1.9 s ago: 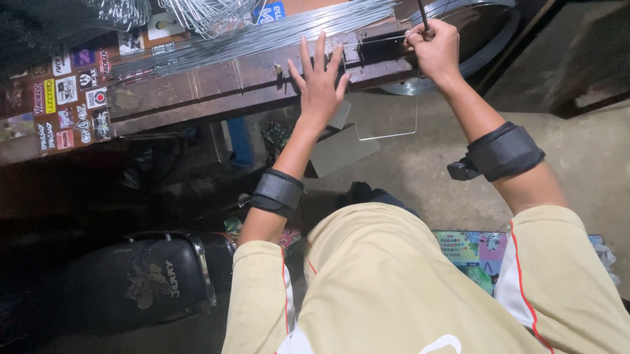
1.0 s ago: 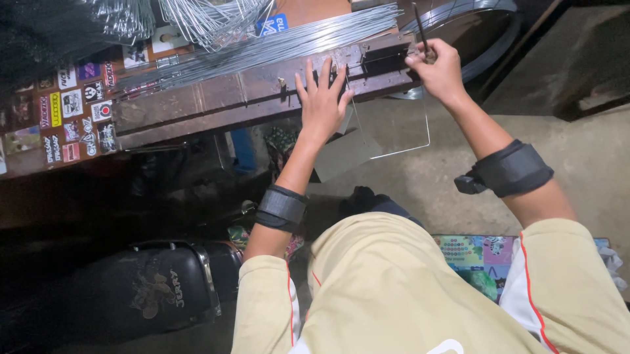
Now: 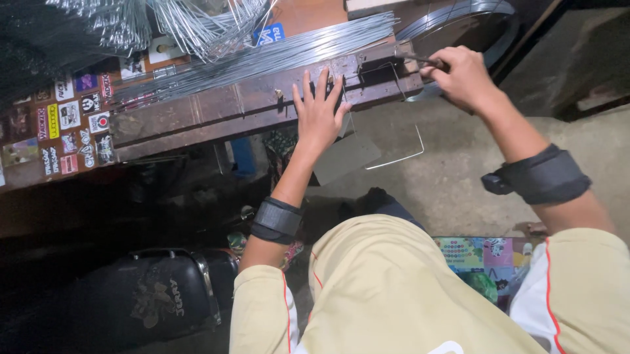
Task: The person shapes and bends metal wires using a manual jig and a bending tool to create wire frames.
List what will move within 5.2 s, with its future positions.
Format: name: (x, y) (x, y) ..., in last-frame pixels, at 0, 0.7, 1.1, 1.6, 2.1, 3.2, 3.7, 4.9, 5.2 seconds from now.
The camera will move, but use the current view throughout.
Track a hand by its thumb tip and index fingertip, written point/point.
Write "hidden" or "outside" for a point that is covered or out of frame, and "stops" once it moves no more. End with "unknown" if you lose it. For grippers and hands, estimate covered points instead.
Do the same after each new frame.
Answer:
wooden-handled bending tool: (436, 64) (451, 29) (440, 24) (422, 20) (413, 21) (412, 23) (420, 35) (434, 41) (436, 43)
right hand: (425, 73)/(431, 68) (447, 43)/(455, 24) (441, 35)/(442, 27) (429, 34)/(420, 19) (421, 35)/(408, 23) (413, 42)/(413, 25) (421, 41)/(421, 28) (424, 48)/(441, 35) (426, 50)/(444, 40)

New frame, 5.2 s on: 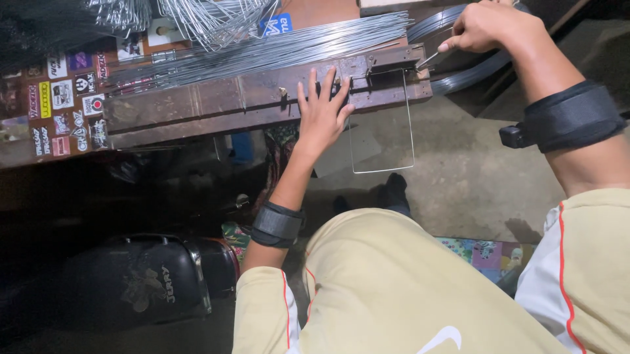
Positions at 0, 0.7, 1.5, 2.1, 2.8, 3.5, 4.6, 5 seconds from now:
bent rectangular wire frame: (380, 124) (376, 124) (379, 123) (382, 120) (383, 120) (380, 116) (382, 111) (382, 109)
wooden-handled bending tool: (453, 43) (462, 53) (460, 69) (463, 63) (462, 92) (424, 115) stops
left hand: (352, 107)/(348, 80) (352, 106)/(346, 77) (354, 106)/(345, 75) (355, 108)/(344, 77) (355, 118)/(344, 101) (351, 113)/(349, 114) (349, 101)/(354, 108) (349, 99)/(354, 106)
right hand: (442, 50)/(461, 40) (447, 57)/(465, 55) (442, 68)/(458, 73) (449, 66)/(471, 68) (441, 98)/(453, 96) (411, 127)/(414, 118) (411, 117)/(407, 106) (411, 116)/(407, 104)

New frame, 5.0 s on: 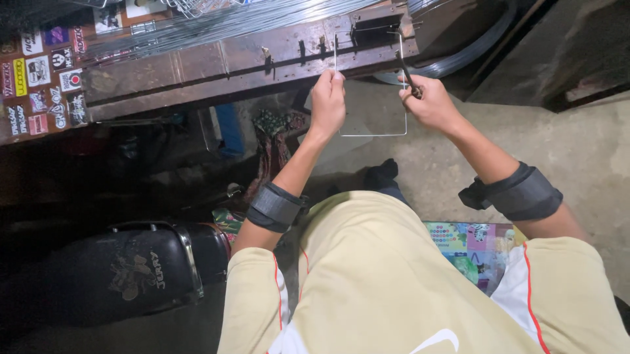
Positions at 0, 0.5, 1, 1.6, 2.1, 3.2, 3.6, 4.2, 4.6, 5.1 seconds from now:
bent rectangular wire frame: (371, 86) (371, 86) (372, 85) (372, 83) (376, 83) (376, 77) (380, 83) (381, 77) stops
wooden-handled bending tool: (413, 87) (413, 87) (415, 86) (415, 86) (421, 84) (418, 75) (426, 85) (426, 79) (424, 84) (424, 85)
left hand: (337, 74)/(343, 82) (337, 74)/(343, 82) (338, 75)/(343, 83) (339, 76)/(344, 83) (345, 65)/(345, 57) (347, 58)/(350, 56) (346, 49)/(345, 52) (343, 43)/(344, 50) (346, 42)/(346, 49) (346, 41)/(347, 46)
right hand: (401, 93)/(397, 81) (402, 92)/(397, 80) (403, 90)/(400, 77) (403, 86)/(401, 73) (409, 85)/(405, 75) (408, 76)/(408, 62) (417, 84)/(413, 73) (417, 80)/(416, 67) (414, 82)/(414, 68) (414, 84)/(414, 65)

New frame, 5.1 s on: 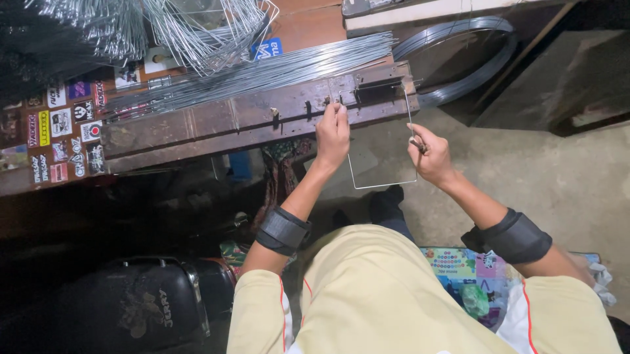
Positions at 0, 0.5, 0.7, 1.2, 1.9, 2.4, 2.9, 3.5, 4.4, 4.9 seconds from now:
bent rectangular wire frame: (378, 136) (378, 137) (377, 138) (372, 144) (366, 144) (316, 128) (248, 153) (272, 138) (368, 87) (381, 64)
wooden-handled bending tool: (420, 146) (418, 143) (419, 128) (418, 98) (415, 91) (398, 69) (333, 78) (349, 84) stops
left hand: (343, 108)/(345, 111) (342, 108)/(343, 112) (342, 108)/(342, 114) (337, 106)/(334, 114) (329, 108)/(328, 116) (272, 111)/(281, 109) (209, 147)/(222, 145) (214, 139)/(225, 135) (334, 58)/(330, 28) (324, 49)/(327, 34)
right hand: (411, 143)/(410, 125) (410, 141)/(408, 130) (406, 130)/(404, 122) (401, 97)/(397, 104) (395, 93)/(393, 97) (376, 80)/(374, 73) (335, 90)/(320, 76) (335, 80)/(328, 63) (411, 100)/(397, 68) (434, 84)/(426, 55)

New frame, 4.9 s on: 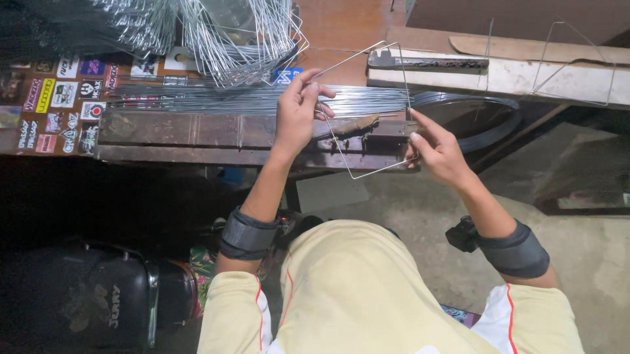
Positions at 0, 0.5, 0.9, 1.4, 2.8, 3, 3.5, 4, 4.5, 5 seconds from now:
bent rectangular wire frame: (366, 110) (365, 122) (360, 108) (351, 118) (346, 125) (345, 97) (338, 98) (326, 73) (277, 0) outside
left hand: (314, 85)/(320, 72) (323, 99)/(331, 88) (303, 90)/(309, 79) (305, 94)/(311, 83) (318, 96)/(328, 85) (287, 78)/(293, 67) (275, 81)/(280, 71) (265, 74)/(252, 48) (270, 77)/(239, 29) outside
right hand: (413, 138)/(409, 110) (405, 140)/(394, 115) (412, 130)/(407, 107) (398, 137)/(387, 114) (384, 132)/(371, 118) (396, 120)/(390, 101) (397, 121)/(389, 118) (396, 94)/(387, 89) (339, 21)/(333, 7) outside

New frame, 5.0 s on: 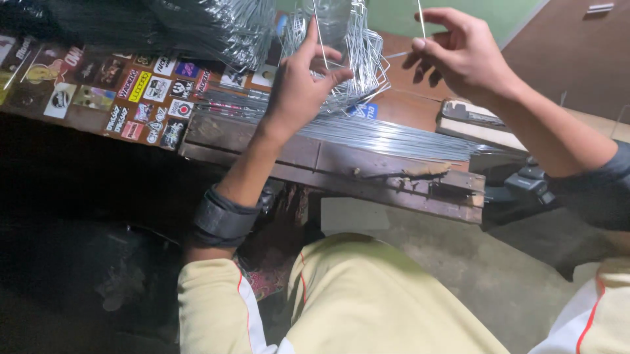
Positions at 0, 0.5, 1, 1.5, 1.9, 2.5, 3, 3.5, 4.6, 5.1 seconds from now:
bent rectangular wire frame: (366, 22) outside hidden hidden hidden hidden hidden hidden hidden hidden
single straight metal wire: hidden hidden hidden hidden hidden hidden hidden hidden (399, 185) (436, 225)
left hand: (352, 74)/(314, 13) (318, 33)/outside (318, 52)/(300, 7) (345, 126)/(341, 97) (347, 154)/(343, 138) (343, 159)/(339, 147) (343, 159)/(340, 148) (345, 160)/(341, 148) (322, 171)/(325, 169) (364, 210)/(369, 209)
right hand: (417, 44)/(414, 17) (378, 14)/outside (400, 45)/(391, 22) (449, 132)/(444, 118) (460, 181)/(442, 162) (457, 170)/(449, 162) (452, 165)/(446, 161) (455, 170)/(451, 165) (509, 220)/(500, 207) (487, 242)/(485, 238)

